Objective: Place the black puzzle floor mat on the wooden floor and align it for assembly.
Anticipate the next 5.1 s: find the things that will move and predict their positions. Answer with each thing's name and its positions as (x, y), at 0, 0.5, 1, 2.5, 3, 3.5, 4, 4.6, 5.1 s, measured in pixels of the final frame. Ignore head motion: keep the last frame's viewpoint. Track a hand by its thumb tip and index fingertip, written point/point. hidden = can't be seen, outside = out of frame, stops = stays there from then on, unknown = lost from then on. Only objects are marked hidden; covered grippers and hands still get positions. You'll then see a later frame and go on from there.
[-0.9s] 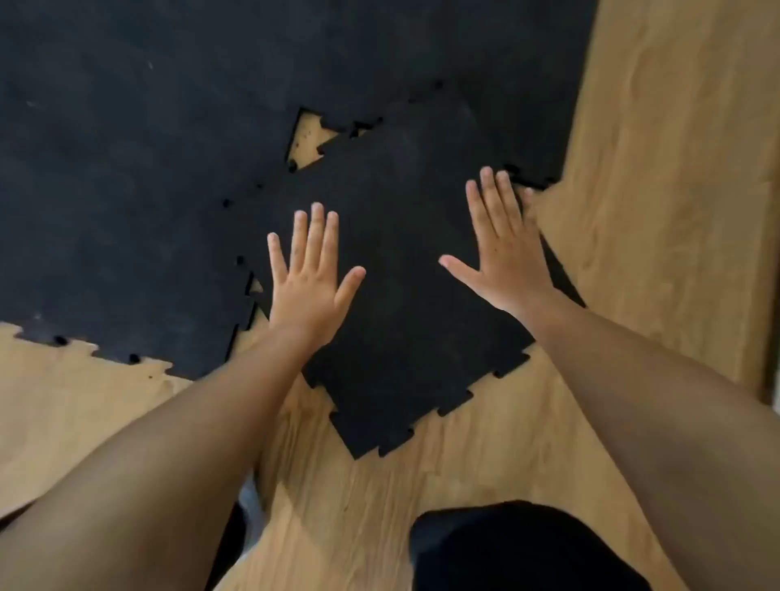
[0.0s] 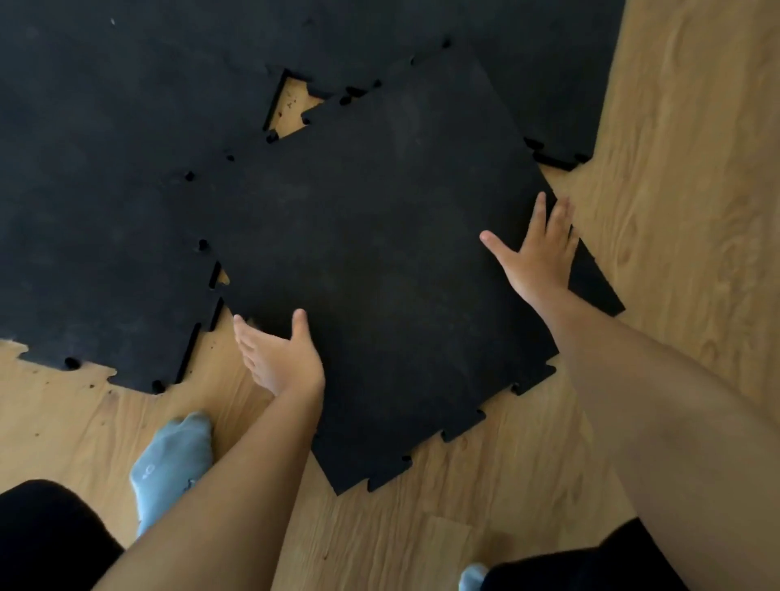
black puzzle floor mat tile: (402, 253) (393, 268) (402, 283) (396, 289) (394, 292) (398, 295) (387, 292) (392, 268) (411, 261)
left hand: (296, 310)/(233, 318) (245, 276)/(231, 309) (265, 195)/(235, 200) (261, 310)/(209, 286) (233, 292)/(200, 297) (216, 272)/(213, 307) (175, 294)/(184, 327) (225, 270)/(210, 287) (145, 323)/(129, 305)
right hand: (484, 235)/(546, 198) (518, 206)/(550, 222) (605, 340)/(595, 344) (521, 317)/(540, 352) (547, 310)/(551, 344) (555, 312)/(552, 349) (564, 317)/(549, 353) (583, 360)/(578, 362) (458, 253)/(485, 243)

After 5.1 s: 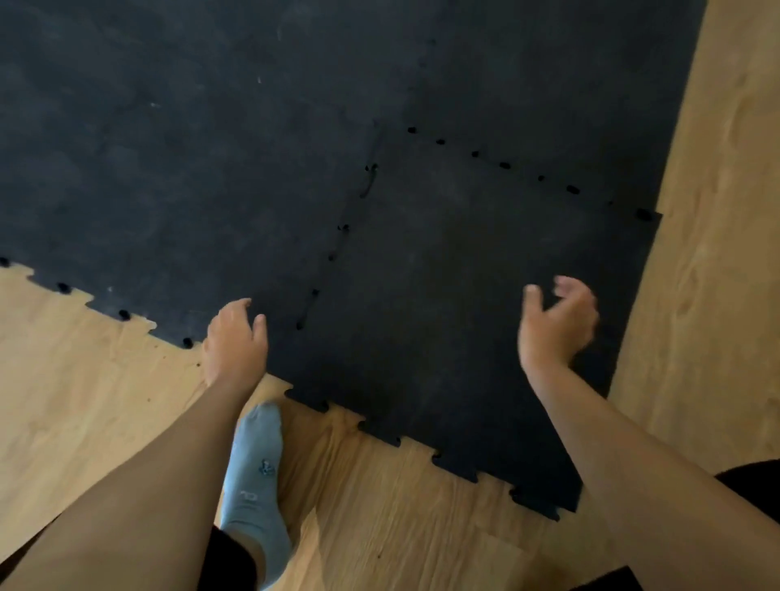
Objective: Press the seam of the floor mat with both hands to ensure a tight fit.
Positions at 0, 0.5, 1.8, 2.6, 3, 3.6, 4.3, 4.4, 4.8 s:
left hand: (258, 314)/(244, 298) (298, 301)/(267, 280) (338, 239)/(313, 212) (372, 200)/(341, 172) (412, 145)/(386, 116) (417, 145)/(389, 118) (479, 163)/(454, 127) (500, 176)/(482, 139) (532, 194)/(518, 148)
right hand: (534, 285)/(559, 279) (288, 264)/(292, 221) (324, 203)/(319, 171) (350, 172)/(345, 138) (391, 90)/(406, 70) (396, 93)/(415, 67) (489, 122)/(509, 95) (517, 140)/(539, 113) (546, 144)/(568, 120)

